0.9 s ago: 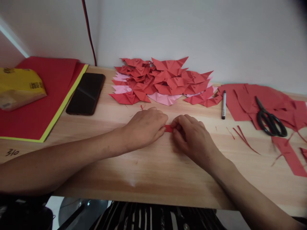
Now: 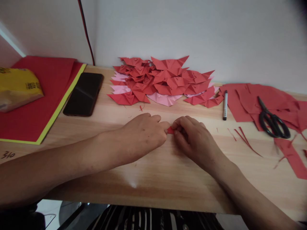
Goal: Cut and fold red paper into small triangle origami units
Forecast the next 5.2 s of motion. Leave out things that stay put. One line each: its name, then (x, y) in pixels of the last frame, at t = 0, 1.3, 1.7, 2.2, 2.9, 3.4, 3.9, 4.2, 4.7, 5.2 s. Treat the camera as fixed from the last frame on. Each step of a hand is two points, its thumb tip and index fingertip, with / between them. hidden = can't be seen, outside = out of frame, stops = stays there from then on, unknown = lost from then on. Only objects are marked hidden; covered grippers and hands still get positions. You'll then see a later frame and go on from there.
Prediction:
small folded red paper strip: (170, 130) (170, 131) (167, 131) (172, 130) (171, 131) (171, 131) (170, 130) (171, 130) (173, 131) (174, 137)
left hand: (156, 135)/(159, 139) (152, 139)/(159, 144) (152, 140)/(160, 144) (152, 138)/(160, 142) (153, 138)/(161, 141) (154, 139)/(160, 142) (153, 138)/(161, 140) (155, 134)/(160, 138) (166, 127)/(164, 131) (173, 138)/(170, 145)
right hand: (178, 132)/(174, 132) (181, 132)/(175, 130) (173, 131)/(175, 131) (179, 132)/(175, 130) (179, 131)/(175, 130) (179, 132)/(175, 130) (176, 131)/(175, 131) (178, 132)/(176, 132) (184, 129)/(184, 134) (186, 128)/(184, 129)

